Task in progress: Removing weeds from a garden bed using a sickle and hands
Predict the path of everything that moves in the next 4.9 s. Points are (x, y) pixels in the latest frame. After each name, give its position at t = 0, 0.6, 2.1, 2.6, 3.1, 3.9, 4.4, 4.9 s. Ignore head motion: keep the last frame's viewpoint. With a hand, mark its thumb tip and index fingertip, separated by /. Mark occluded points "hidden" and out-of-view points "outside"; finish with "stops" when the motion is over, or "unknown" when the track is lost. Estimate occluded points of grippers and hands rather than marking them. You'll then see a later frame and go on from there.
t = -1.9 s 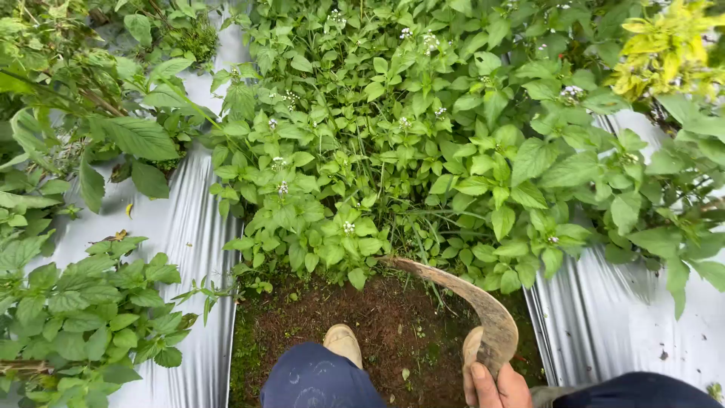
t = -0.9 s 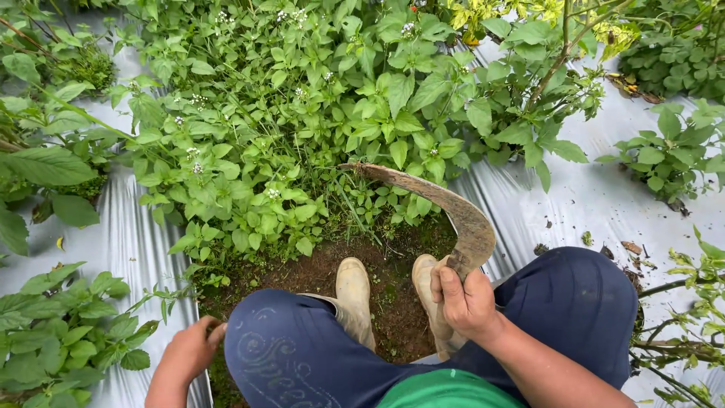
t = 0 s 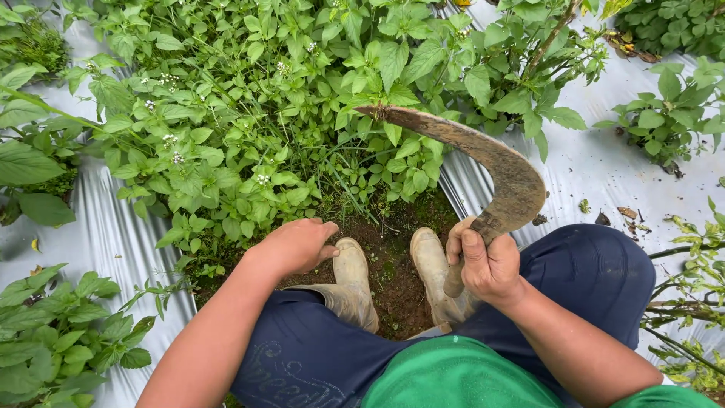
curved sickle with wooden handle: (510, 210) (579, 182) (518, 171) (527, 167) (514, 174) (500, 173) (500, 166) (438, 161)
bunch of leafy green weeds: (387, 96) (387, 96) (370, 104) (395, 112) (328, 94) (305, 113) (329, 128) (314, 181)
left hand: (338, 255)/(331, 239) (343, 264)/(336, 254) (378, 182)/(393, 175) (415, 199)/(409, 195) (391, 163)/(383, 137) (385, 161)/(383, 145) (421, 142)/(415, 128) (397, 167)/(391, 157)
right hand: (468, 233)/(455, 237) (515, 206)/(498, 208) (488, 187)/(477, 191) (494, 183)/(483, 186) (487, 188)/(478, 194) (481, 186)/(471, 190) (477, 183)/(467, 187) (436, 170)/(439, 179)

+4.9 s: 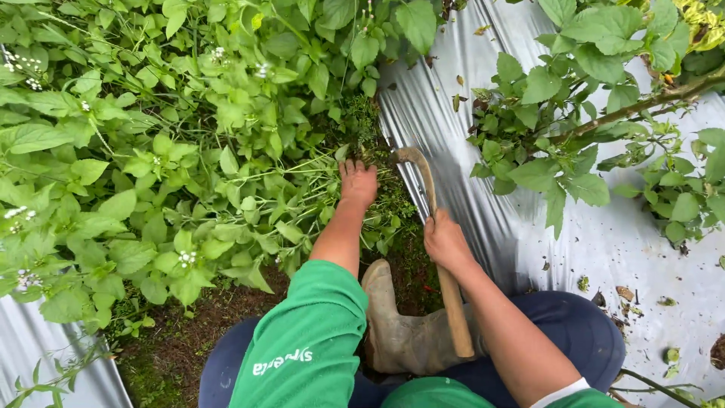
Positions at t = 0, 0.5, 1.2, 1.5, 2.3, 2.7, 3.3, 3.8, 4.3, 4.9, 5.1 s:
curved sickle with wooden handle: (434, 206) (434, 206) (436, 204) (436, 219) (412, 196) (411, 206) (466, 215) (463, 247) (480, 233) (462, 240) (462, 241)
bunch of leafy green weeds: (278, 204) (279, 212) (280, 212) (278, 213) (275, 218) (277, 218) (284, 213) (284, 213) (284, 213) (285, 216) (278, 214)
left hand: (379, 186)/(373, 172) (381, 180)/(378, 181) (370, 192)/(367, 191) (370, 196)/(366, 194) (357, 185)/(362, 186) (351, 188)/(356, 191) (394, 180)/(388, 176) (383, 241)/(382, 225) (405, 207)/(399, 196) (353, 212)/(356, 211) (353, 212)/(356, 203)
right hand: (430, 218)/(433, 230) (426, 222)/(432, 222) (425, 222)/(431, 224) (428, 232)/(432, 236) (407, 213)/(409, 215) (408, 212)/(411, 211) (462, 227)/(463, 237) (459, 256)/(464, 266) (477, 241)/(481, 256) (458, 247)/(463, 259) (453, 252)/(458, 267)

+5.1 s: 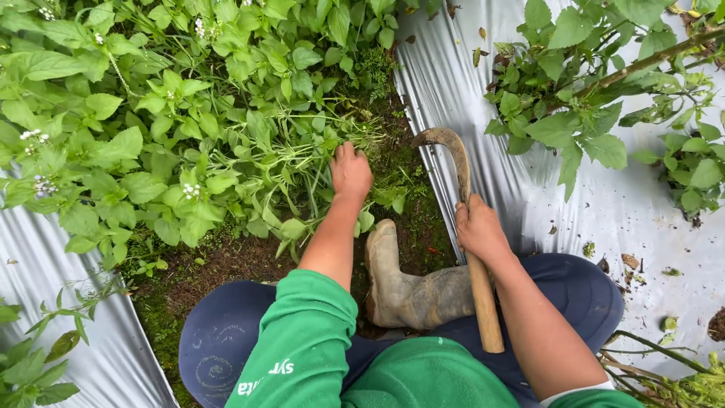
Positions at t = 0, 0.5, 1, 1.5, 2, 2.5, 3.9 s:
curved sickle with wooden handle: (466, 195) (479, 186) (471, 187) (449, 200) (444, 204) (453, 201) (432, 199)
left hand: (358, 167)/(361, 159) (417, 167)/(400, 166) (407, 185)/(403, 187) (393, 188)/(390, 191) (393, 189)/(392, 192) (392, 188)/(390, 190) (363, 180)/(361, 189)
right hand: (455, 205)/(459, 221) (468, 197)/(466, 213) (464, 197)/(461, 214) (448, 212)/(453, 218) (442, 213)/(446, 217) (448, 219)/(452, 224) (428, 216)/(435, 219)

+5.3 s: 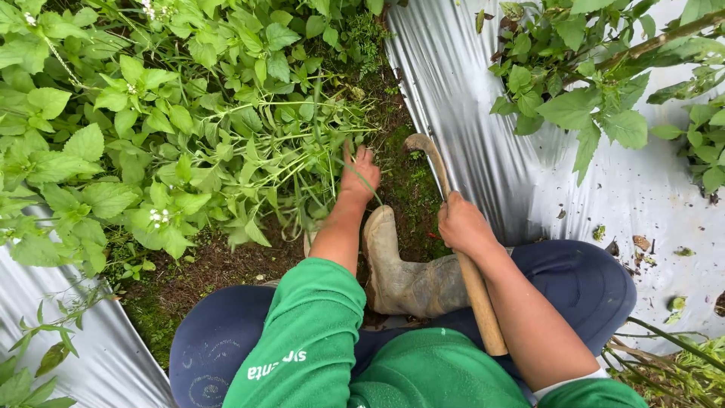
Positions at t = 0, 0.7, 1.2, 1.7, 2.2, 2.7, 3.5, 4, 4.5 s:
curved sickle with wooden handle: (446, 190) (446, 185) (456, 172) (445, 172) (421, 142) (435, 131) (422, 127) (398, 120) (406, 112)
bunch of leafy green weeds: (278, 156) (278, 156) (271, 154) (262, 161) (269, 163) (260, 158) (255, 163) (275, 178) (276, 172)
left hand: (375, 174)/(375, 177) (360, 156)/(364, 154) (363, 129)/(369, 106) (347, 141)/(349, 120) (368, 129)/(352, 121) (379, 93)/(366, 82) (354, 96)/(350, 75) (349, 114)/(351, 122) (345, 118)/(347, 123)
right hand: (444, 206)/(449, 213) (443, 201)/(448, 207) (454, 188)/(455, 198) (440, 188)/(443, 196) (417, 158)/(421, 164) (423, 146)/(428, 155) (413, 145)/(421, 150) (394, 136)/(399, 136) (398, 138)/(404, 141)

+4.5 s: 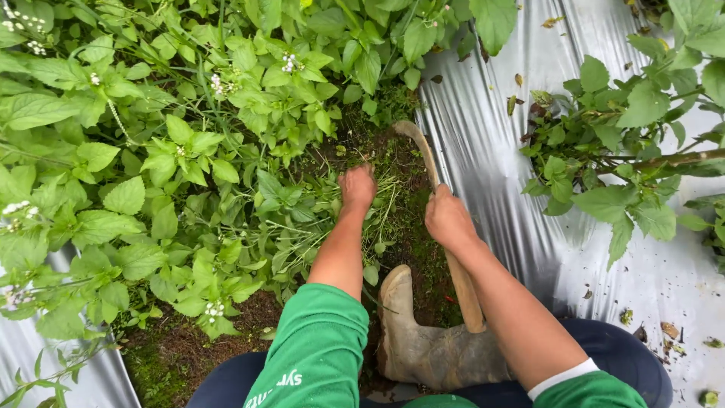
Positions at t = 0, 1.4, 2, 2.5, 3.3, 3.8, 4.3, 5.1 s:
curved sickle with wooden handle: (436, 185) (470, 224) (452, 222) (461, 201) (442, 238) (464, 236) (453, 198) (472, 248)
bunch of leafy green weeds: (300, 230) (302, 227) (298, 219) (304, 224) (293, 243) (304, 233) (297, 236) (295, 246)
left hand: (370, 179)/(371, 182) (399, 178)/(384, 164) (380, 182)/(376, 186) (382, 185)/(378, 179) (393, 219)/(377, 207) (402, 213)/(384, 182) (381, 210)/(382, 216) (368, 230)/(369, 208)
right hand: (427, 209)/(432, 212) (460, 239)/(462, 246) (443, 236)/(444, 243) (452, 214)/(452, 222) (439, 249)/(440, 252) (455, 249)/(459, 257) (447, 219)/(446, 219) (467, 262)/(469, 269)

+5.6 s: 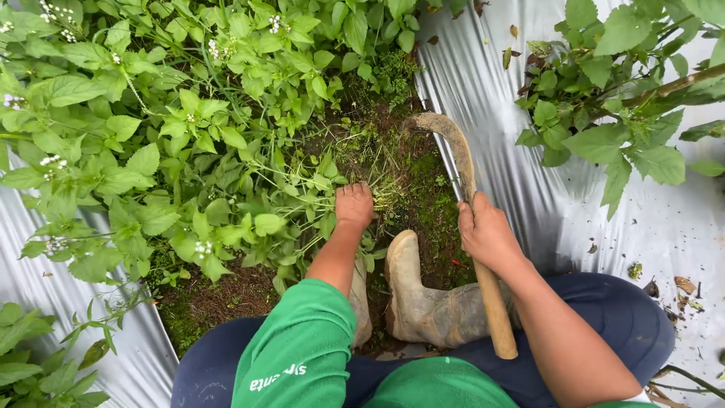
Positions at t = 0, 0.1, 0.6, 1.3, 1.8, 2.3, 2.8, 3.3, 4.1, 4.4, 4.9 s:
curved sickle with wooden handle: (469, 190) (469, 191) (468, 196) (464, 210) (471, 212) (483, 200) (481, 199) (479, 200) (480, 200) (478, 200) (475, 205)
bunch of leafy green weeds: (300, 204) (297, 207) (297, 227) outside (215, 348) (224, 325) stops
left hand: (376, 212)/(363, 184) (366, 198)/(361, 196) (311, 186)/(303, 188) (236, 392)/(227, 390) (241, 310)/(202, 311) (384, 248)/(386, 240) (399, 197)/(399, 193) (373, 178)/(374, 179) (377, 160)/(377, 162) (356, 165)/(358, 168) (374, 134)/(377, 122)
right hand: (466, 203)/(471, 219) (466, 202)/(469, 217) (467, 208)/(467, 219) (458, 223)/(466, 236) (461, 225)/(464, 242) (474, 212)/(472, 231) (471, 212)/(471, 230) (469, 213)/(471, 232) (473, 212)/(469, 229) (469, 215)/(467, 228) (468, 219)/(467, 230)

